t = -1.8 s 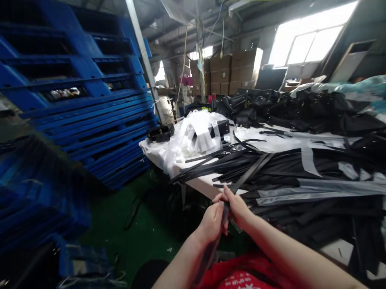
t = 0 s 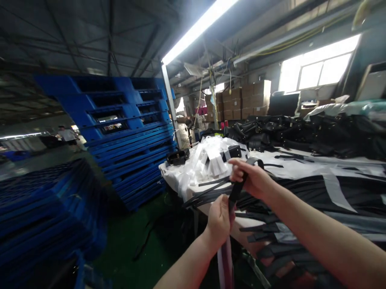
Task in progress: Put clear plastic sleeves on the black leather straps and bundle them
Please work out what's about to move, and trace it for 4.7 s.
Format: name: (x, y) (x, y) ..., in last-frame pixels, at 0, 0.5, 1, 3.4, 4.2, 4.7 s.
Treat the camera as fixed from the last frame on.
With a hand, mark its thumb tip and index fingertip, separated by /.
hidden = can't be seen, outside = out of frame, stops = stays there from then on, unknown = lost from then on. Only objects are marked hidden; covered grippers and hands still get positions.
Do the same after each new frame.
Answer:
black leather strap: (231, 210) (224, 191) (224, 195) (306, 206) stops
clear plastic sleeve: (226, 263) (221, 219) (219, 215) (306, 206) stops
left hand: (226, 197)/(233, 211) (222, 156)/(231, 169) (224, 145)/(231, 159) (223, 194)/(219, 191) (225, 200)/(224, 200) (236, 194)/(236, 201)
right hand: (235, 159)/(231, 164) (229, 122)/(225, 129) (234, 95)/(243, 84) (310, 246)/(308, 245) (292, 241)/(292, 244) (275, 233)/(274, 238)

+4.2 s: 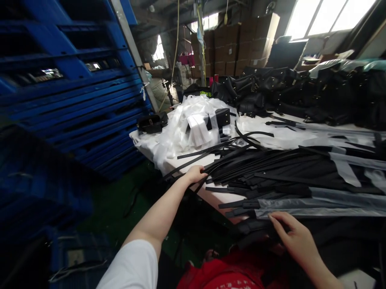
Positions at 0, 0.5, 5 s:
left hand: (206, 174)/(205, 174) (219, 172)/(218, 180) (222, 245)/(223, 247)
right hand: (272, 220)/(269, 220) (257, 217)/(253, 217) (222, 238)/(226, 239)

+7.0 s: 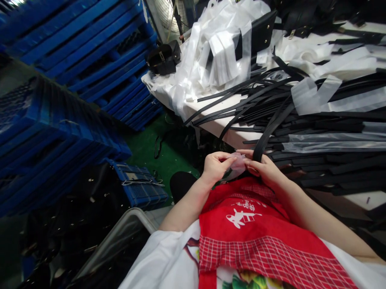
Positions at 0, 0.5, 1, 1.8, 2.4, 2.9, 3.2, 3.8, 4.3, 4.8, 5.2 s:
black leather strap: (274, 124) (276, 123) (279, 124) (279, 123) (275, 120) (275, 122) (286, 122) (275, 111) (290, 93) (294, 96) (283, 99)
clear plastic sleeve: (238, 164) (235, 164) (246, 166) (246, 161) (232, 171) (236, 166) (237, 164) (235, 163) (242, 164) (242, 167) (243, 169)
left hand: (236, 159)/(236, 159) (230, 156)/(231, 157) (247, 177)/(246, 176) (251, 172)/(252, 175) (236, 170)/(237, 172) (237, 170)/(242, 172) (240, 169)/(243, 172) (242, 163)/(239, 164) (249, 168)/(245, 171) (252, 168)/(244, 172) (251, 164)/(248, 169)
right hand: (243, 162)/(238, 155) (244, 157)/(240, 159) (242, 161)/(244, 161) (241, 163)/(243, 163) (257, 138)/(253, 147) (261, 140)/(253, 141) (260, 142)/(254, 140) (262, 142)/(252, 155) (289, 139)/(266, 146) (279, 145)/(262, 152) (269, 142)/(254, 154)

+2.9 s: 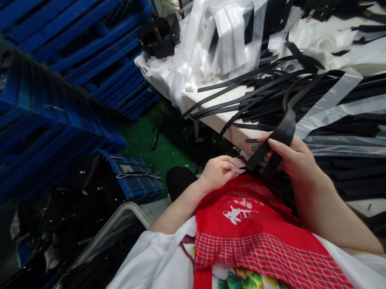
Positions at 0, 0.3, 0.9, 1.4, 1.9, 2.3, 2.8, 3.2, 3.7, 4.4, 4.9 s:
black leather strap: (288, 122) (302, 123) (288, 108) (310, 88) (314, 92) (300, 94) (281, 113) (285, 116) (281, 118) (232, 128) (228, 138)
clear plastic sleeve: (238, 167) (239, 165) (236, 164) (243, 165) (243, 168) (244, 170) (244, 167) (235, 173) (220, 180) (205, 181) (208, 184)
left hand: (238, 171)/(243, 173) (242, 171)/(244, 174) (244, 164)/(241, 165) (251, 169)/(246, 171) (254, 170)/(245, 173) (254, 166)/(250, 171) (248, 153)/(248, 149) (253, 162)/(248, 167) (225, 163)/(221, 172) (213, 154)/(216, 163) (215, 156)/(216, 164)
right hand: (269, 142)/(259, 141) (268, 143)/(260, 140) (270, 143)/(255, 156) (304, 144)/(273, 148) (289, 149)/(267, 154) (277, 144)/(258, 155) (258, 142)/(249, 140) (259, 140)/(255, 140) (252, 120)/(246, 139) (257, 69)/(252, 93) (251, 88)/(244, 103)

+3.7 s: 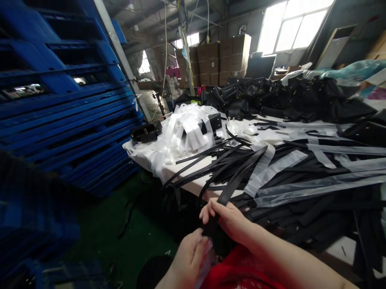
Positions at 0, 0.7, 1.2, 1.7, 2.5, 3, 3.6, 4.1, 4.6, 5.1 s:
black leather strap: (234, 183) (204, 197) (203, 206) (220, 217) (237, 212) (227, 218) (212, 182) (217, 182) (200, 233) (177, 281)
clear plastic sleeve: (206, 261) (190, 269) (195, 273) (208, 259) (227, 248) (226, 243) (205, 237) (207, 240) (200, 262) outside
left hand: (206, 235)/(206, 248) (194, 226)/(199, 237) (196, 229)/(200, 238) (207, 239)/(211, 251) (225, 234)/(229, 244) (222, 228)/(228, 237) (211, 159)/(218, 176) (224, 145)/(224, 168) (218, 122)/(222, 154) (174, 85)/(196, 131)
right hand: (215, 189)/(217, 204) (208, 159)/(210, 170) (207, 169)/(208, 176) (223, 177)/(220, 186) (228, 198)/(224, 209) (221, 189)/(216, 199) (209, 36)/(209, 78) unknown

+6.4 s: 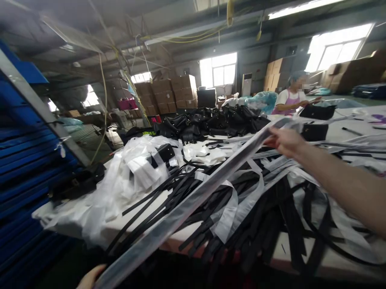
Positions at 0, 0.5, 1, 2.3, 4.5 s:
black leather strap: hidden (264, 190) (252, 195) hidden hidden
clear plastic sleeve: hidden (264, 190) (252, 195) hidden hidden
clear plastic sleeve: hidden (224, 186) (241, 218) hidden hidden

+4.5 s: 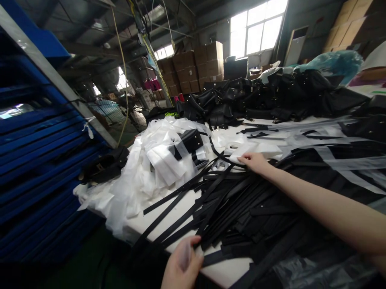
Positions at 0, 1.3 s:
clear plastic sleeve: (242, 152) (240, 168)
right hand: (239, 159)/(242, 164) (238, 219)/(239, 223)

